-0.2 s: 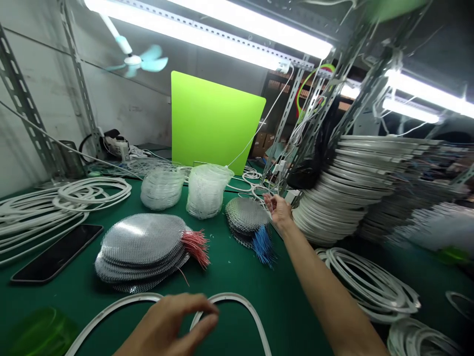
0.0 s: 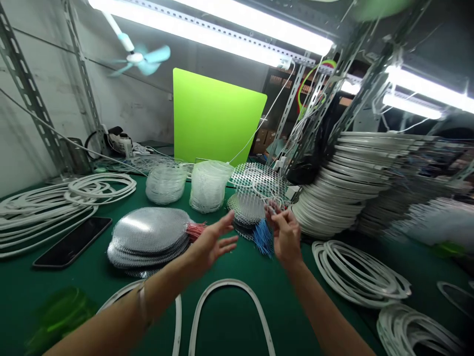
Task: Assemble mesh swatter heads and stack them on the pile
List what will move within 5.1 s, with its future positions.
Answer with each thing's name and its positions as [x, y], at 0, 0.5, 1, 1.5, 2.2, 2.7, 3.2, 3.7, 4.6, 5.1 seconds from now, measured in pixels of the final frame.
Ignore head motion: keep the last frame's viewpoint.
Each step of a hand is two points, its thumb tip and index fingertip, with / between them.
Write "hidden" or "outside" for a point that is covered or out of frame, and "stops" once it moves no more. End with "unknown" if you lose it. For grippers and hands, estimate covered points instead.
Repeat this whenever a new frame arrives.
metal mesh with blue wire: [258, 186] [240, 291] outside outside outside [235, 351] [233, 354] stops
left hand: [234, 220]/[236, 222] [227, 296]/[221, 285] [177, 354]/[182, 326] [174, 346]/[181, 324] outside/[229, 323] outside/[221, 317] outside outside unknown
right hand: [270, 212]/[275, 220] [246, 352]/[247, 313] outside outside outside outside/[217, 351] outside/[216, 355] outside/[217, 354] [215, 220]/[217, 212] [210, 171]/[215, 169]

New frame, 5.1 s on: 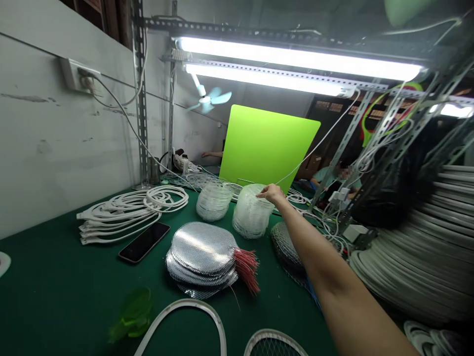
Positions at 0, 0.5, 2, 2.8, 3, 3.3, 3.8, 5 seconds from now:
clear plastic spacer grid: [253, 192] [270, 200] outside outside outside outside outside outside
right hand: [259, 194]/[263, 192] [284, 222]/[282, 219] outside outside [287, 332]/[288, 334] [286, 331]/[287, 336] [283, 330]/[289, 337] unknown

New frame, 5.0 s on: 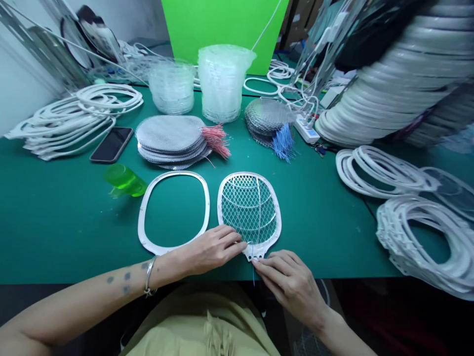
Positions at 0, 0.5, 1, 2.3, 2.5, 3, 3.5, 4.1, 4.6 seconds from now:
white plastic swatter frame: [174, 213] [174, 213] [174, 213] [189, 216] [190, 215] [194, 216] stops
clear plastic spacer grid: [249, 208] [249, 207] [249, 207] [289, 224] stops
metal mesh with blue wire: hidden hidden hidden hidden [270, 111] [269, 111] [271, 104] [222, 183] [215, 214]
left hand: [236, 249]/[248, 246] [238, 249]/[250, 246] [238, 249]/[248, 246] [226, 247]/[228, 209] [230, 241]/[227, 205] [219, 225]/[222, 200] [217, 214]/[221, 201] [185, 188]/[191, 181] [182, 260]/[161, 212]
right hand: [262, 270]/[254, 263] [264, 269]/[254, 262] [258, 248]/[264, 250] [292, 139]/[293, 143] [288, 119]/[293, 120] [290, 114]/[295, 114] [301, 58]/[299, 65] [217, 215]/[226, 199] [195, 245]/[214, 228]

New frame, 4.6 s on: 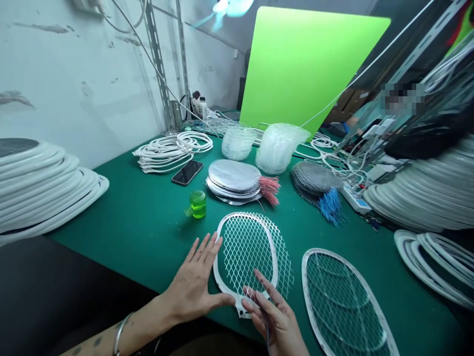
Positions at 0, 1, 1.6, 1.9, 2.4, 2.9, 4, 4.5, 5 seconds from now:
metal mesh with blue wire: [257, 257] [251, 256] [248, 253] [247, 252] [245, 249] [246, 251] stops
clear plastic spacer grid: hidden hidden hidden hidden hidden hidden hidden [236, 130] [234, 120]
left hand: [231, 296]/[223, 239] [241, 253]/[242, 235] [243, 256]/[238, 235] [242, 259]/[239, 236] [248, 340]/[262, 328] [245, 340]/[256, 340] unknown
right hand: [253, 284]/[257, 272] [244, 276]/[248, 272] [254, 292]/[246, 286] [269, 280]/[262, 267] [246, 291]/[236, 256] [244, 302]/[235, 255] unknown

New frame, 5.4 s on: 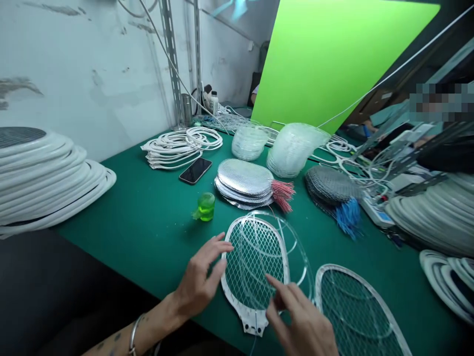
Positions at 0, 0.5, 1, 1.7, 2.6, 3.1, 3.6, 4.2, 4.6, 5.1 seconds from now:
clear plastic spacer grid: [273, 260] [262, 266] [259, 265] [256, 266] stops
left hand: [228, 257]/[235, 244] [254, 217]/[255, 218] stops
right hand: [270, 297]/[263, 271] [258, 298]/[250, 277] [255, 293]/[247, 275] [261, 259]/[256, 257] [261, 220]/[264, 222] [260, 219]/[263, 222] [260, 223]/[264, 227] [259, 227]/[266, 232] [261, 219]/[266, 222] [259, 233]/[258, 228]

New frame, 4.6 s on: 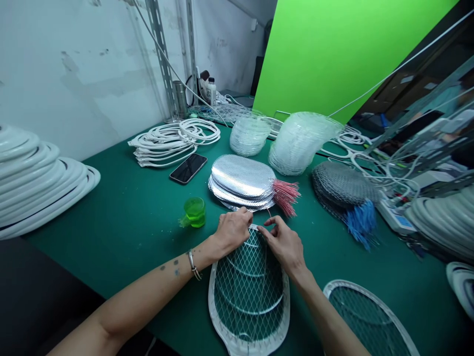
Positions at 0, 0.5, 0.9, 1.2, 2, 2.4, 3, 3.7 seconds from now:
right hand: [260, 226]/[265, 228] [256, 244]/[256, 236] [266, 232]/[266, 230] [271, 228]/[268, 230] [269, 227]/[266, 230] [268, 228]/[265, 230] [263, 226]/[263, 228] [258, 227]/[264, 231]

